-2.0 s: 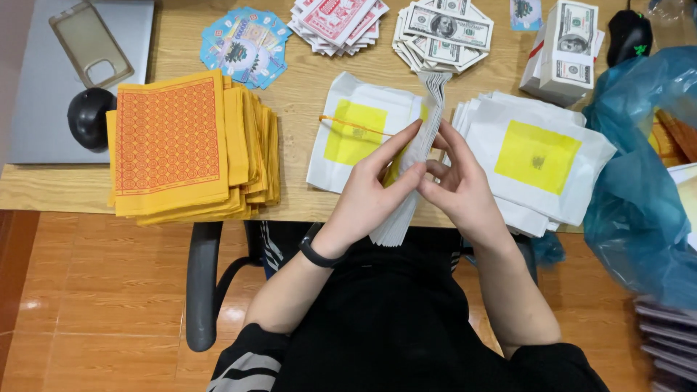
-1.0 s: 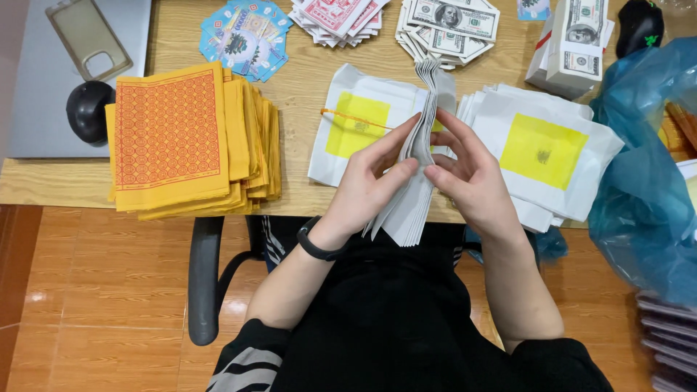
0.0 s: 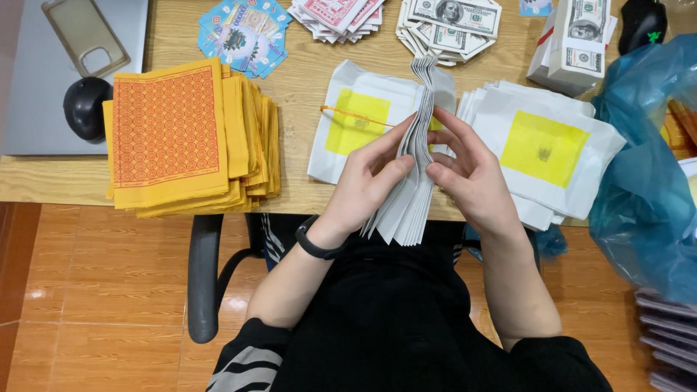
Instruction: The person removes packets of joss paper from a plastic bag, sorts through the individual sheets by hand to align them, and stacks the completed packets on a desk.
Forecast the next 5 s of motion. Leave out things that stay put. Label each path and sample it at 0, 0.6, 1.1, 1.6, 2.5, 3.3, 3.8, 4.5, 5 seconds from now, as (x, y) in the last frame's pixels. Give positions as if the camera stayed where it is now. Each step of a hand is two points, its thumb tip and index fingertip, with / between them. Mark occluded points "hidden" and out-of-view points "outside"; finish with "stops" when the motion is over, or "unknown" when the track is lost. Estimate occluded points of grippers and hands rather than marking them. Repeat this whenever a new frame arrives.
white joss paper packet with yellow square: (415, 152) (412, 157) (410, 164) (390, 152) (549, 167) (534, 151) stops
white joss paper packet with yellow square: (359, 122) (359, 122) (359, 122) (359, 122) (359, 122) (359, 122) (360, 127) (360, 120) (405, 192)
thin sheaf of white and yellow joss paper: hidden hidden (440, 166) (544, 149) hidden hidden hidden hidden hidden
pale yellow wrapper sheet with orange band: hidden hidden hidden hidden hidden hidden (414, 121) (414, 121) (384, 121)
left hand: (413, 157)/(419, 116) (421, 165)/(419, 116) (402, 162)/(412, 124) (371, 150)/(362, 107) (485, 122)/(490, 122) (456, 101)/(461, 94) (383, 185)/(372, 156) (363, 160)/(367, 140) (372, 170)/(376, 143)
right hand: (429, 168)/(441, 108) (425, 169)/(444, 114) (438, 174)/(440, 131) (581, 164)/(610, 137) (611, 155)/(616, 154) (618, 158)/(637, 142) (416, 169)/(411, 148) (413, 136)/(384, 145) (421, 189)/(412, 171)

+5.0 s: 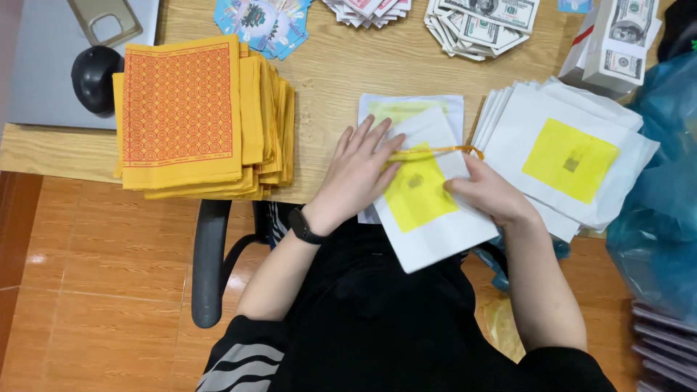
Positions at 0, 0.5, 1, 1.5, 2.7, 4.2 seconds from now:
white joss paper packet with yellow square: (425, 189) (488, 254) (557, 254) (551, 253) (413, 143) (413, 143)
pale yellow wrapper sheet with orange band: (409, 113) (432, 173) (427, 175) (379, 156) (638, 190) (678, 171)
left hand: (395, 165)/(401, 137) (390, 154)/(377, 131) (394, 157)/(379, 131) (336, 143)/(333, 108) (503, 199)/(527, 161) (469, 233)/(485, 215)
right hand: (443, 188)/(434, 167) (510, 235)/(497, 232) (570, 225)/(553, 221) (571, 219)/(553, 215) (631, 172)/(651, 148) (629, 133)/(635, 116)

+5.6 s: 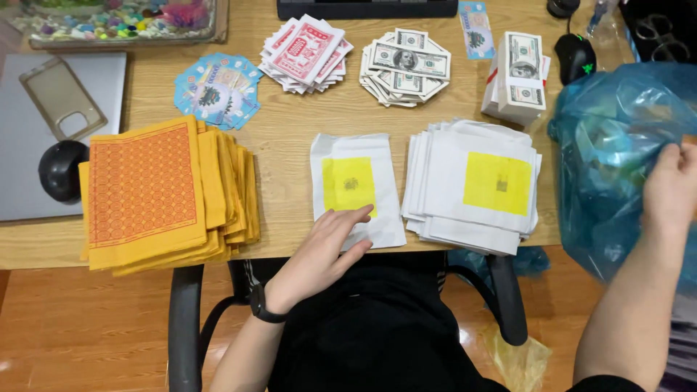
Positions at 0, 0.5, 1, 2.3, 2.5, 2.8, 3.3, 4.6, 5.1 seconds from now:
white joss paper packet with yellow square: (354, 187) (354, 187) (349, 191) (365, 187) (364, 186) (365, 188) (367, 189) (357, 206) (336, 198)
thin sheaf of white and yellow joss paper: hidden hidden hidden hidden hidden hidden hidden (392, 197) (497, 179)
blue translucent plastic bag: (626, 169) (612, 170) (545, 193) stops
left hand: (368, 245)/(370, 211) (353, 231)/(353, 218) (337, 191)/(320, 169) (362, 224)/(336, 176) (361, 221)/(336, 175) (355, 218)/(337, 177) (362, 222)/(341, 176) (326, 207)/(333, 174) (305, 191)/(305, 204)
right hand: (675, 145)/(666, 151) (609, 184)/(607, 178) (355, 211)/(355, 193) (362, 189)/(359, 165) (359, 188)/(358, 164) (355, 188)/(352, 164) (361, 191)/(358, 165) (400, 199)/(397, 186) (538, 177)/(549, 163)

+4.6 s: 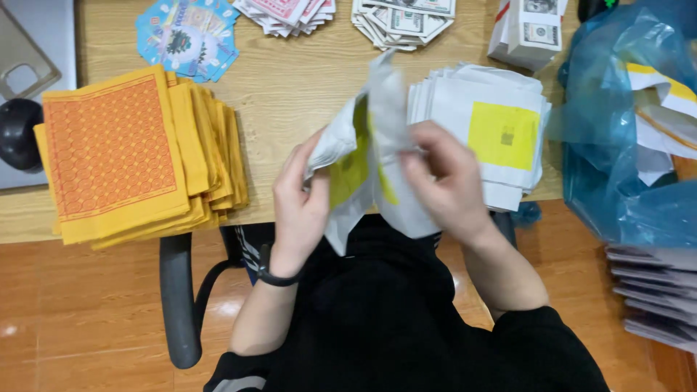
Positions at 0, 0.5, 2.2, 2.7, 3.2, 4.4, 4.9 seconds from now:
white joss paper packet with yellow square: (354, 163) (329, 156) (486, 128) stops
thin sheaf of white and yellow joss paper: (394, 152) (503, 130) hidden hidden hidden hidden hidden
pale yellow wrapper sheet with orange band: (660, 109) (660, 109) (642, 128) (659, 106) (662, 111) hidden hidden
left hand: (320, 166)/(327, 128) (297, 149)/(297, 163) (392, 117)/(397, 107) (377, 130)/(387, 125) (374, 128)/(383, 130) (375, 125)/(381, 123) (386, 126)/(393, 124)
right hand: (404, 154)/(400, 139) (549, 125)/(561, 109) (583, 107)/(605, 83) (686, 123)/outside (653, 147)/(659, 119) unknown

